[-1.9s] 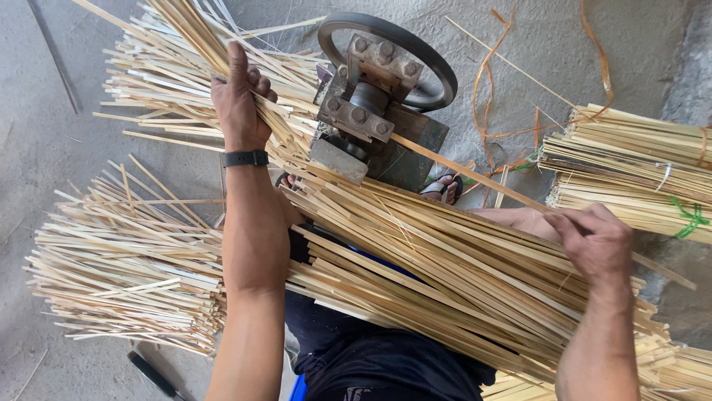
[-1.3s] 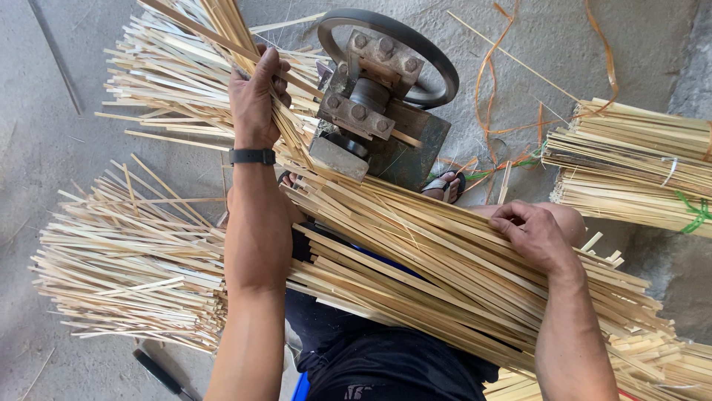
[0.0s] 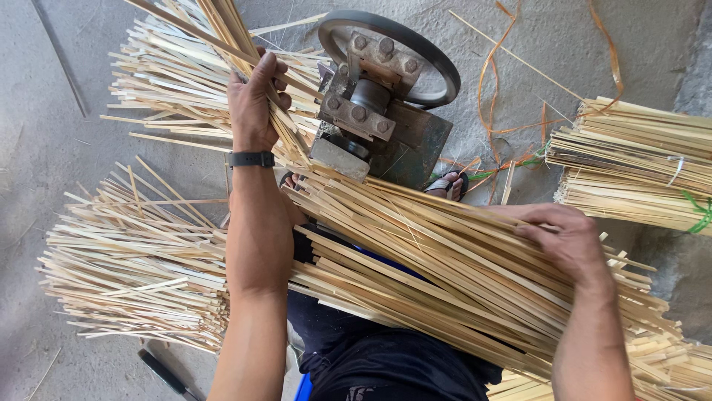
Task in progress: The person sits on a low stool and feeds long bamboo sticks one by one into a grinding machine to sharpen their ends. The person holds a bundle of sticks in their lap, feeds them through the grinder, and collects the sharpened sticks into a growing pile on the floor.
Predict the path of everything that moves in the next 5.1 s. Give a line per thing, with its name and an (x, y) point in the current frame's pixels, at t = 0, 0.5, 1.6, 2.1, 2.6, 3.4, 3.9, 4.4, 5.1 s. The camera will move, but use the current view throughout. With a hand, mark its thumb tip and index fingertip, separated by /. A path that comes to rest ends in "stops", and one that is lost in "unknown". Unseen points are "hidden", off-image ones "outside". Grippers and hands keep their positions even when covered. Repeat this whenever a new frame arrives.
handful of bamboo sticks: (247, 61) (215, 70) (229, 60) (232, 61) (239, 60) (216, 66) (244, 65) (245, 62) (239, 66)
bamboo stick: (495, 221) (566, 221) (190, 40) hidden hidden hidden hidden hidden hidden
bamboo stick: hidden hidden (584, 232) (408, 143) (215, 47) hidden hidden hidden hidden
bamboo stick: hidden hidden hidden hidden hidden (578, 222) (389, 134) (206, 40) hidden
bamboo stick: hidden hidden hidden hidden hidden hidden hidden (554, 249) (481, 179)
left hand: (268, 57)/(263, 49) (223, 54)/(228, 65) (241, 55)/(248, 59) (256, 63)/(252, 59) (262, 59)/(258, 56) (234, 57)/(235, 56) (274, 66)/(263, 56) (272, 66)/(260, 54) (276, 68)/(253, 51)
right hand: (516, 231)/(518, 221) (633, 248)/(642, 258) (584, 237)/(590, 235) (503, 203)/(513, 191) (506, 242)/(509, 229) (596, 232)/(602, 229) (513, 213)/(527, 190) (530, 242)/(529, 233) (473, 186)/(475, 172)

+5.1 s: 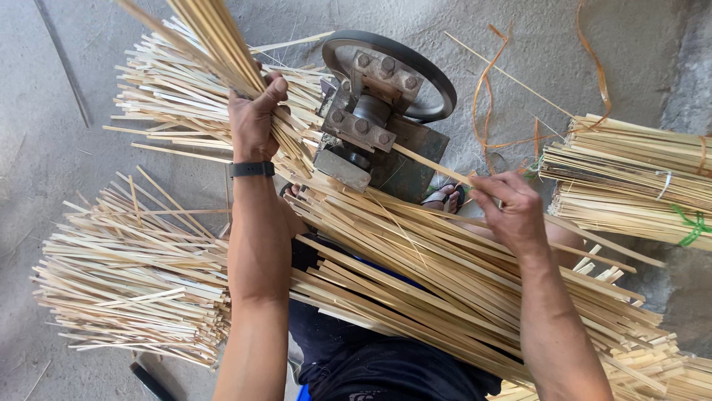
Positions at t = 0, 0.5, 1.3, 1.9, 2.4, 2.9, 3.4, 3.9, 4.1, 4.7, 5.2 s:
handful of bamboo sticks: (245, 76) (257, 75) (241, 74) (248, 74) (218, 78) (246, 73) (237, 74) (229, 73) (238, 70) (242, 72) (224, 73)
bamboo stick: (478, 187) (271, 83) hidden hidden hidden hidden hidden hidden hidden hidden hidden
bamboo stick: hidden (500, 226) (551, 215) (290, 91) hidden hidden hidden hidden hidden hidden hidden
bamboo stick: hidden hidden hidden hidden (571, 232) (389, 144) (205, 60) hidden hidden hidden hidden
bamboo stick: hidden hidden hidden hidden hidden hidden (545, 247) (550, 214) (498, 199) (274, 81) hidden
left hand: (280, 78)/(258, 62) (291, 77)/(275, 70) (269, 72)/(258, 69) (275, 73)/(263, 63) (229, 65)/(236, 73) (278, 74)/(260, 64) (255, 67)/(258, 71) (259, 75)/(249, 70) (273, 75)/(254, 63) (273, 73)/(261, 60) (242, 65)/(245, 62)
right hand: (470, 193)/(473, 180) (506, 239)/(512, 228) (545, 216)/(555, 211) (490, 234)/(493, 227) (591, 236)/(599, 242) (509, 230)/(516, 219) (542, 253)/(542, 243) (550, 207)/(554, 213) (525, 205)/(532, 218) (489, 237)/(492, 229) (583, 251)/(586, 246)

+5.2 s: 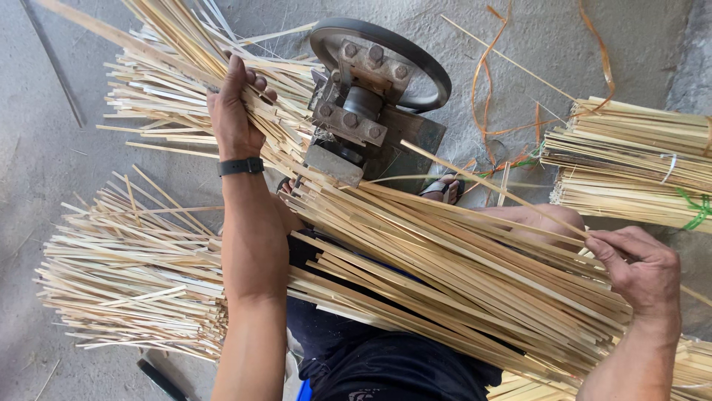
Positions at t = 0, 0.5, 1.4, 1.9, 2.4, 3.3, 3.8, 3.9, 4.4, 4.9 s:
handful of bamboo sticks: (214, 69) (232, 69) (209, 70) (236, 67) (223, 66) (232, 68) (197, 68) (202, 71) (233, 66) (230, 65)
bamboo stick: (573, 228) (436, 158) hidden hidden hidden hidden hidden hidden hidden hidden
bamboo stick: hidden hidden (563, 223) (344, 120) (186, 51) hidden hidden hidden hidden hidden
bamboo stick: hidden hidden hidden hidden (568, 230) (260, 77) hidden hidden hidden hidden
bamboo stick: hidden hidden hidden hidden hidden hidden (564, 220) (563, 220) (435, 158) (203, 46)
left hand: (231, 61)/(235, 57) (268, 74)/(246, 57) (229, 61)/(230, 56) (263, 71)/(250, 57) (241, 61)/(244, 58) (256, 65)/(258, 67) (220, 61)/(230, 66) (225, 61)/(231, 64) (268, 73)/(256, 63) (263, 69)/(261, 65)
right hand: (588, 241)/(591, 236) (520, 207)/(530, 188) (579, 228)/(591, 234) (501, 218)/(514, 202) (559, 228)/(563, 223) (505, 233)/(505, 223) (580, 230)/(589, 226) (579, 229)/(587, 226) (532, 212)/(543, 200) (515, 240)/(514, 233)

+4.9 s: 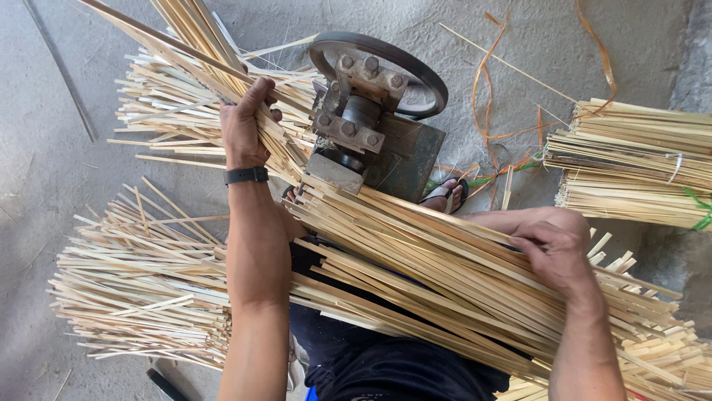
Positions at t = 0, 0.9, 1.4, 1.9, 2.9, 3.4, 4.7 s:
handful of bamboo sticks: (231, 78) (236, 78) (229, 78) (209, 80) (219, 81) (243, 80) (226, 81)
bamboo stick: (506, 238) (319, 115) (187, 65) hidden hidden hidden hidden
bamboo stick: hidden hidden hidden hidden (562, 235) (372, 139) hidden
left hand: (264, 81)/(261, 78) (271, 82)/(266, 79) (255, 77)/(257, 79) (237, 77)/(241, 79) (250, 81)/(240, 75) (281, 93)/(265, 74) (259, 84)/(261, 79)
right hand: (515, 244)/(514, 237) (493, 232)/(501, 216) (494, 252)/(492, 242) (487, 258)/(492, 244) (559, 238)/(566, 237) (509, 201)/(515, 194) (498, 227)/(508, 209)

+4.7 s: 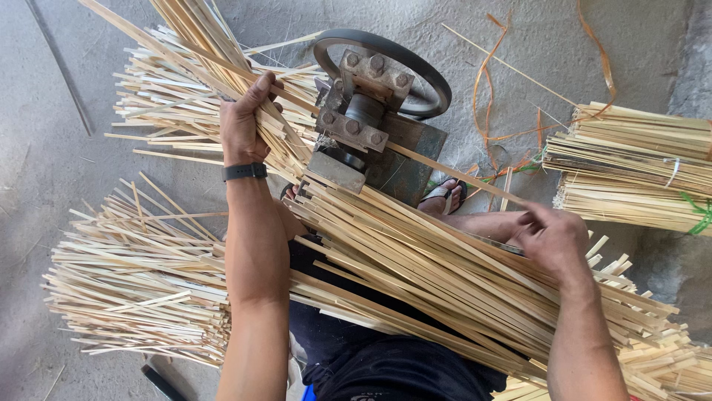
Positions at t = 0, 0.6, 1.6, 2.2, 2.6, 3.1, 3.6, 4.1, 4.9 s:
handful of bamboo sticks: (231, 76) (215, 71) (240, 73) (231, 74) (196, 73) (232, 72) (217, 73) (209, 74) (233, 75)
bamboo stick: (362, 133) (190, 52) hidden hidden hidden hidden hidden hidden hidden
dark bamboo stick: hidden hidden (443, 164) (177, 48) hidden hidden hidden hidden hidden
bamboo stick: hidden hidden hidden (522, 233) (540, 214) (294, 99) (166, 48) hidden hidden
bamboo stick: hidden hidden hidden hidden hidden hidden (539, 244) (540, 226) (265, 83)
left hand: (265, 80)/(266, 74) (234, 70)/(244, 70) (278, 81)/(271, 78) (256, 74)/(262, 73) (226, 71)/(231, 73) (267, 78)/(270, 72) (242, 71)/(251, 74) (238, 72)/(239, 72) (263, 77)/(267, 77)
right hand: (501, 228)/(513, 210) (474, 257)/(482, 238) (523, 212)/(531, 194) (523, 243)/(523, 233) (549, 217)/(555, 212) (492, 242)/(495, 230) (520, 236)/(523, 228) (539, 225)/(535, 221) (493, 234)/(495, 224)

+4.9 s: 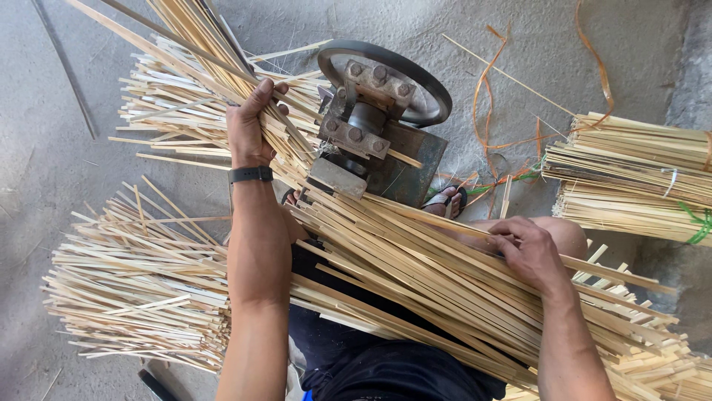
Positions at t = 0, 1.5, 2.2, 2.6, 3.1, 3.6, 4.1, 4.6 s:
handful of bamboo sticks: (236, 80) (215, 48) (190, 65) (236, 60) (241, 64) (222, 60) (214, 63) (226, 66)
bamboo stick: hidden hidden (557, 226) (540, 214) (316, 116) (176, 40) hidden hidden
bamboo stick: hidden hidden hidden hidden hidden (523, 251) (527, 214) (299, 114)
left hand: (266, 83)/(269, 83) (272, 94)/(273, 90) (240, 87)/(244, 85) (277, 90)/(276, 85) (282, 95)/(282, 88) (253, 79)/(252, 75) (254, 81)/(251, 78) (270, 84)/(263, 81)
right hand: (489, 239)/(491, 229) (493, 253)/(492, 246) (567, 225)/(575, 228) (552, 216)/(564, 226) (488, 249)/(493, 236) (509, 254)/(507, 242) (553, 226)/(554, 224) (491, 220)/(495, 212)

